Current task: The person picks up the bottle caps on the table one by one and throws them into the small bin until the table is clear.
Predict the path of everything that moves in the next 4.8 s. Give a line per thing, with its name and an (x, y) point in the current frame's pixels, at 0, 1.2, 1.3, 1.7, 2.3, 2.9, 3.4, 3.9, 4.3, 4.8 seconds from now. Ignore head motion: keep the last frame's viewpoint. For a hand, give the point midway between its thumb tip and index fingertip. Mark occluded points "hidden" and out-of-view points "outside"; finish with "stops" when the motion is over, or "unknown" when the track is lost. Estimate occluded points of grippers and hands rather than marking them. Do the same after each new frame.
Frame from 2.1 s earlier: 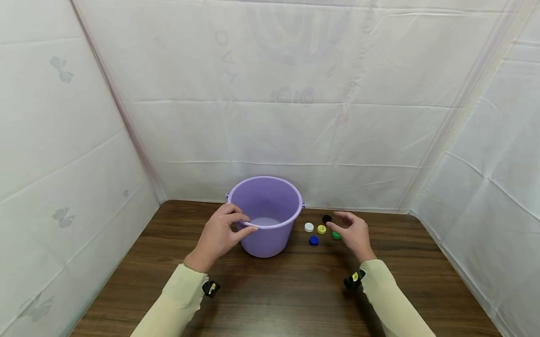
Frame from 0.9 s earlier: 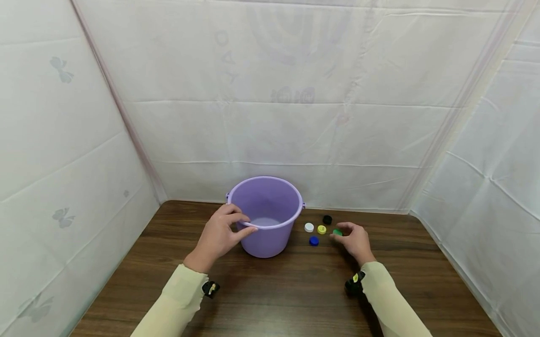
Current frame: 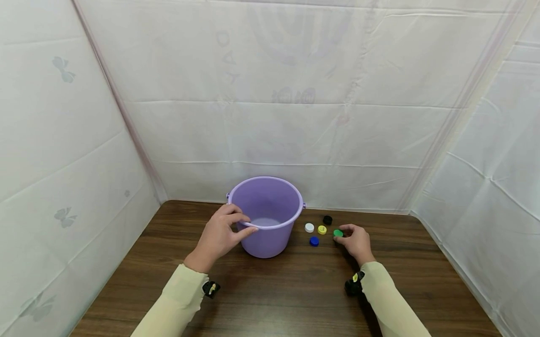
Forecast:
green bottle cap: (337, 233) (339, 229) (340, 229) (341, 226) (336, 221) (329, 213) (321, 210) (312, 208) (305, 204) (297, 201)
right hand: (331, 235) (332, 231) (333, 231) (333, 228) (328, 222) (321, 215) (312, 212) (303, 210) (296, 206) (288, 204)

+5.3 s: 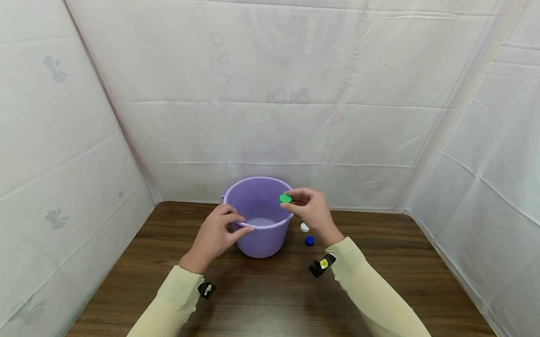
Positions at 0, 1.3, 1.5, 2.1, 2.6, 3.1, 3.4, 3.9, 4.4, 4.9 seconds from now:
green bottle cap: (285, 198) (278, 194) (277, 193) (252, 219) stops
right hand: (276, 201) (269, 196) (269, 195) (278, 186) (294, 190) (308, 194) (313, 201) (315, 211) (318, 219) (318, 219)

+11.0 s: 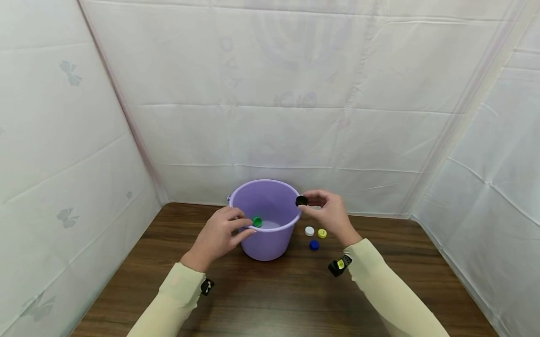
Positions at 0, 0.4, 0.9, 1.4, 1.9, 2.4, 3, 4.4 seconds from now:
black bottle cap: (301, 200) (297, 200) (292, 199) (289, 199) (282, 211) (275, 222) stops
right hand: (295, 203) (290, 202) (286, 202) (282, 201) (286, 194) (298, 195) (304, 208) (308, 242)

